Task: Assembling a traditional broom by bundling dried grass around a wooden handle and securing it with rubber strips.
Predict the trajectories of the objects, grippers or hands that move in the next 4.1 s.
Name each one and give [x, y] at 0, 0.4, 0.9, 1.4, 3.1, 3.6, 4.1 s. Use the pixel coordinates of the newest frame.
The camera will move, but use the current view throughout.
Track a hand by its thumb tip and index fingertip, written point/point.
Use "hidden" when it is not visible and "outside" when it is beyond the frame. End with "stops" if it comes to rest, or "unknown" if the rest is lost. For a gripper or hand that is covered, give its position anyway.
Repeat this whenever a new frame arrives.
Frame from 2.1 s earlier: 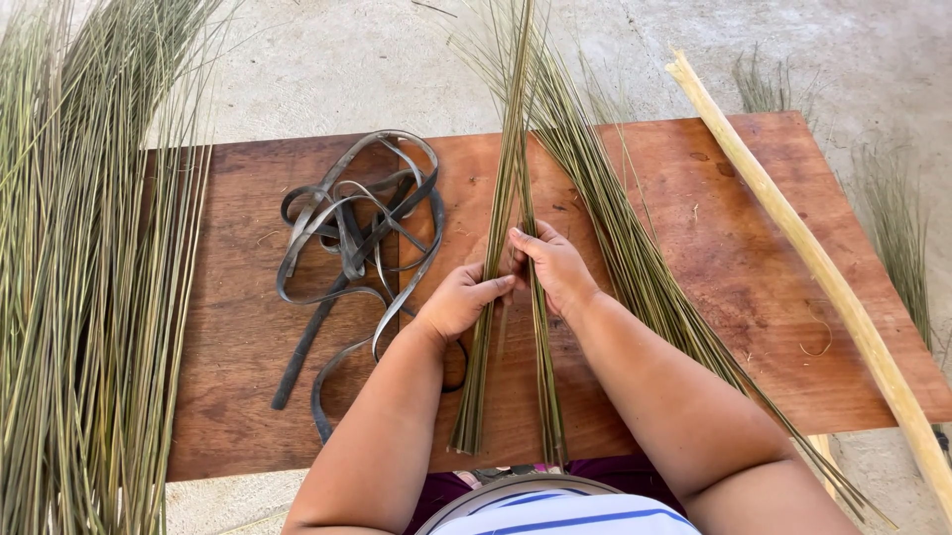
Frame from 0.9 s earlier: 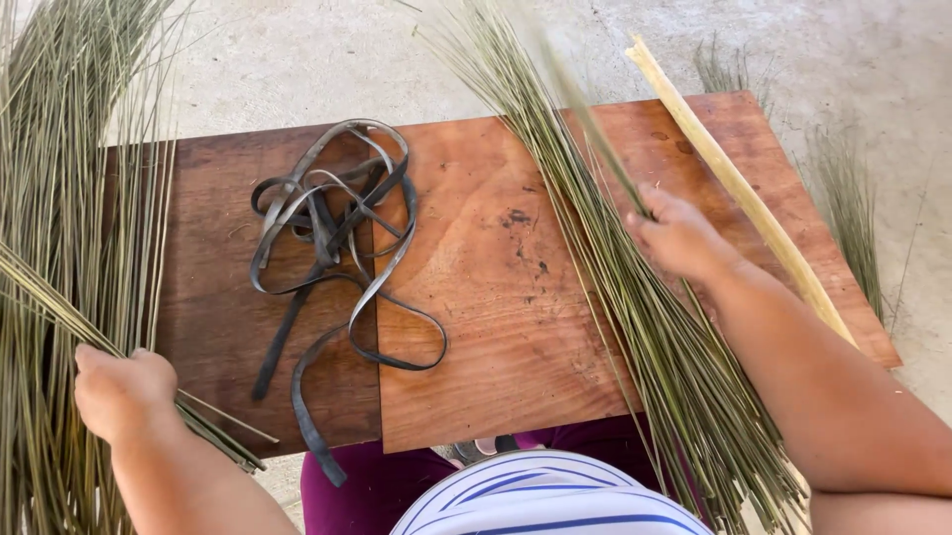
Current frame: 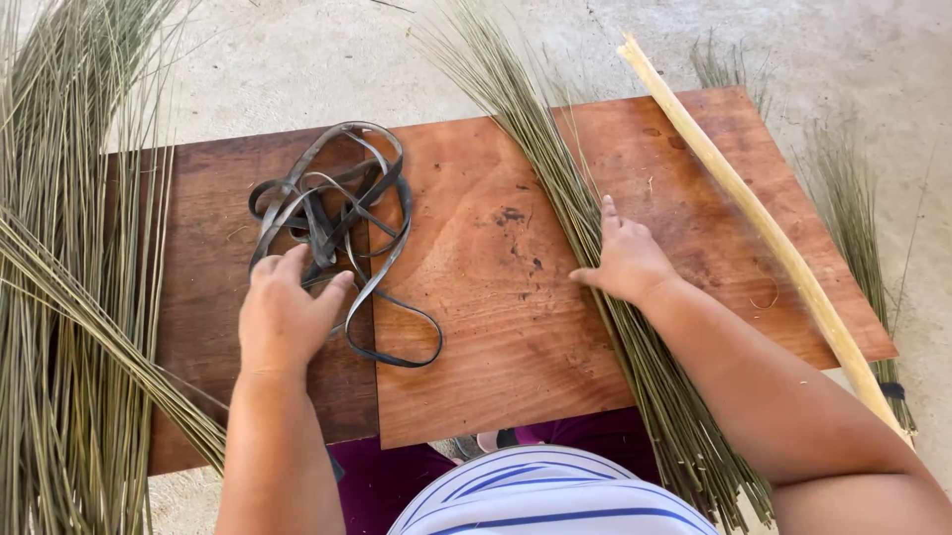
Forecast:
thick grass bundle: [602, 260] [604, 228] [592, 217] [585, 211] hidden [583, 66] [559, 100]
left hand: [344, 275]/[293, 245] [379, 280]/[335, 249] [385, 292]/[348, 257] [424, 299]/[392, 259] [580, 210]/[489, 51] [636, 88]/[613, 43] [603, 144]/[567, 45]
right hand: [574, 279]/[619, 198] [608, 242]/[620, 207] [605, 236]/[613, 202] [600, 240]/[616, 204] unknown

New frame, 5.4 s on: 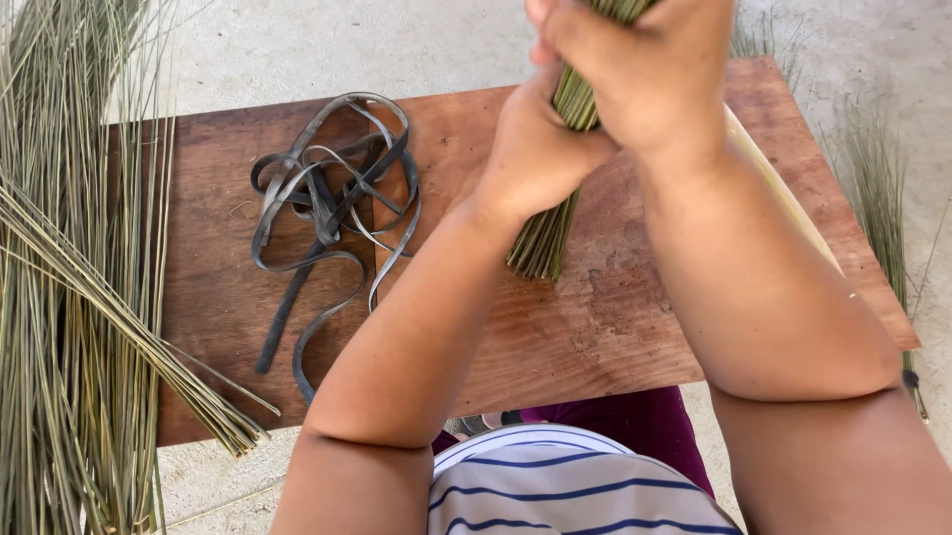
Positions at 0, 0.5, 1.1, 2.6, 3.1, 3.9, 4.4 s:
thick grass bundle: [598, 30] [578, 57] [302, 97] [329, 159] [356, 157] [357, 158] [349, 170]
wooden broom handle: [811, 233] [811, 233] [827, 259] [677, 278] [708, 271] [701, 268] [694, 272]
left hand: [618, 128]/[601, 64] [603, 155]/[596, 112] [447, 168]/[427, 166] [495, 218]/[455, 176] [500, 209]/[497, 175] [474, 212]/[451, 150] [475, 174]/[465, 173]
right hand: [545, 12]/[547, 23] [508, 112]/[537, 71] [733, 212]/[787, 170] [644, 284]/[649, 245] [681, 276]/[683, 234] [690, 275]/[683, 251] [681, 284]/[676, 242]

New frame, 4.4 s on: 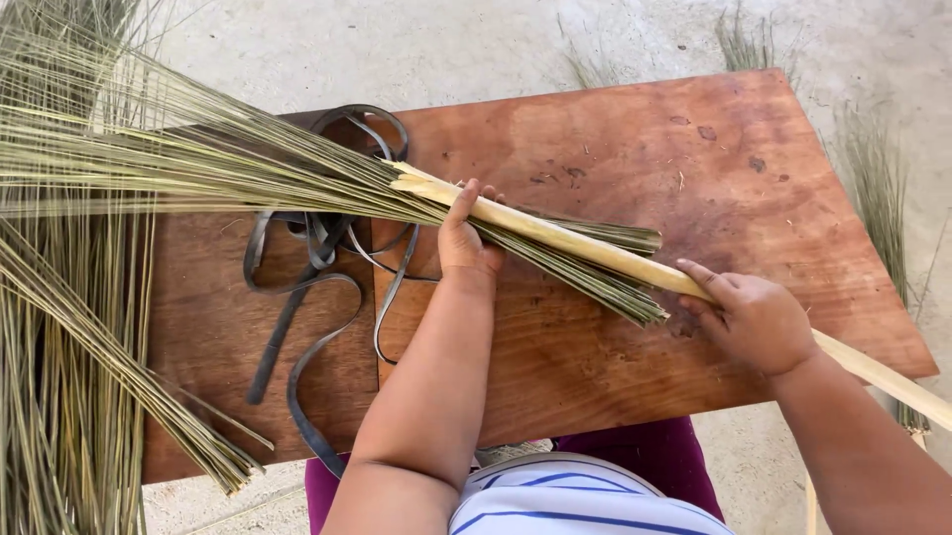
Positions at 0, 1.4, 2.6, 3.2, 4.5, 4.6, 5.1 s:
thick grass bundle: [342, 178] [348, 171] [363, 165] [359, 167] [355, 159] [350, 157] [354, 166]
wooden broom handle: [699, 290] [700, 287] [702, 290] [722, 303] [691, 287] [687, 285] [707, 295]
left hand: [474, 185]/[463, 182] [464, 181]/[466, 180] [453, 194]/[472, 165] [454, 191]/[473, 189] [480, 194]/[473, 183] [458, 187]/[474, 179] [431, 200]/[479, 158]
right hand: [686, 302]/[681, 258] [508, 250]/[511, 193] [536, 245]/[539, 203] [540, 265]/[539, 235] [539, 256]/[526, 183] [532, 253]/[529, 180] [544, 265]/[543, 223]

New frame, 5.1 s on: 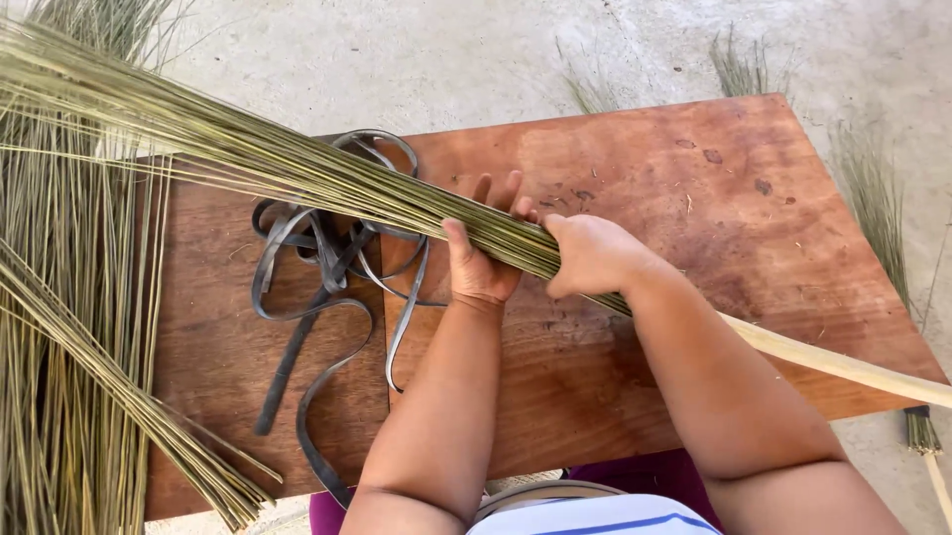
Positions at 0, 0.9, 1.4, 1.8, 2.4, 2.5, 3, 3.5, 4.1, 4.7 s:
thick grass bundle: [364, 190] [368, 185] [355, 194] [354, 195] [361, 181] [364, 177] [367, 176] [370, 180] [374, 173] [382, 182]
thin grass bundle: [82, 354] [82, 354] [82, 354] [82, 354] [82, 354] [82, 354] [60, 331] [65, 333] [353, 204] [302, 300]
wooden broom handle: [729, 325] [784, 330] [718, 313] [714, 303] [719, 290] [722, 288] [726, 293] [727, 292] [730, 291] [725, 281]
left hand: [442, 225]/[489, 181] [442, 198]/[472, 183] [476, 209]/[474, 213] [480, 205]/[479, 210] [472, 198]/[482, 203] [464, 198]/[464, 206] [182, 352]/[131, 387] [139, 383]/[132, 371] [478, 234]/[465, 219] [441, 330]/[428, 288]
right hand: [555, 288]/[553, 245] [560, 281]/[547, 247] [555, 287]/[537, 215] [554, 254]/[546, 229] [561, 270]/[547, 234] [562, 268]/[546, 230] [561, 268]/[556, 234] [560, 268]/[550, 228] [548, 264]/[539, 232] [559, 261]/[549, 221]

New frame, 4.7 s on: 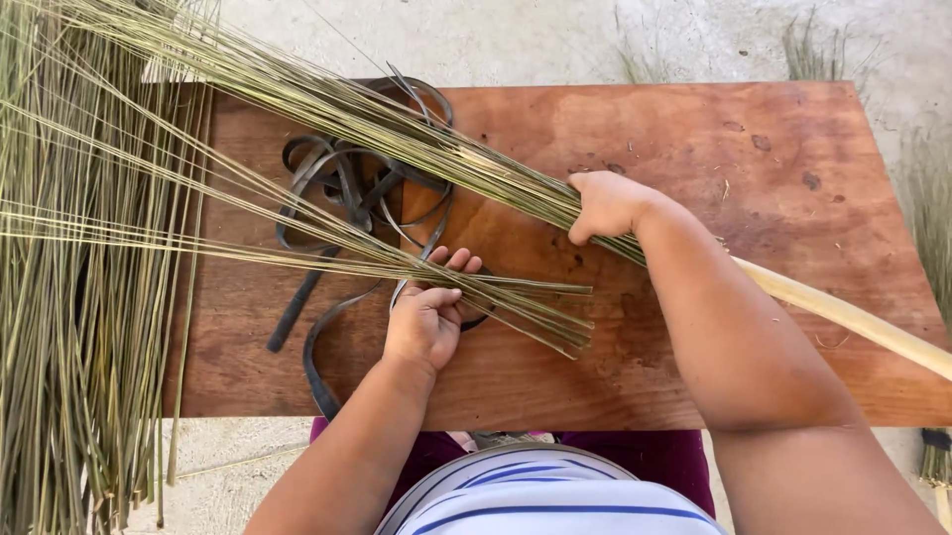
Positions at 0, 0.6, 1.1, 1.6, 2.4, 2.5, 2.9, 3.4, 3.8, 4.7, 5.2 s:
thin grass bundle: [320, 241] [326, 238] [332, 235] [356, 220] [363, 217] stops
left hand: [452, 292]/[444, 251] [459, 291]/[449, 246] [462, 270]/[475, 265] [510, 270]/[518, 262] [515, 250]/[524, 242] [518, 258]/[525, 245] [508, 255]/[512, 255] [513, 262]/[518, 258] [512, 261]/[517, 253] [516, 248]/[517, 242] [510, 261]/[516, 260]

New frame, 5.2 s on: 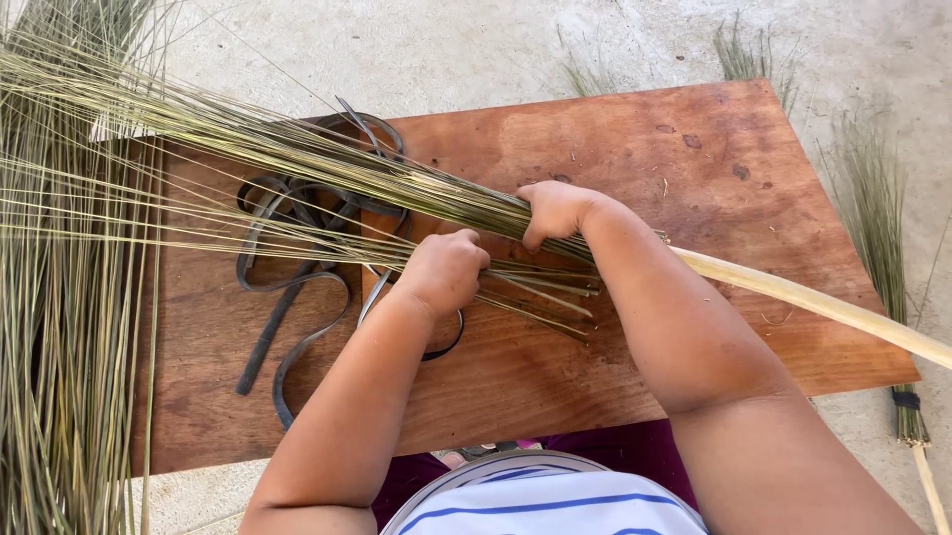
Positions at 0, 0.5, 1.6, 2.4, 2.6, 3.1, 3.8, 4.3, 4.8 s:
left hand: [473, 275]/[479, 272] [479, 278]/[481, 270] [471, 269]/[478, 272] [476, 279]/[479, 269] [477, 291]/[480, 280] [466, 289]/[474, 282] [469, 295]/[475, 292] stops

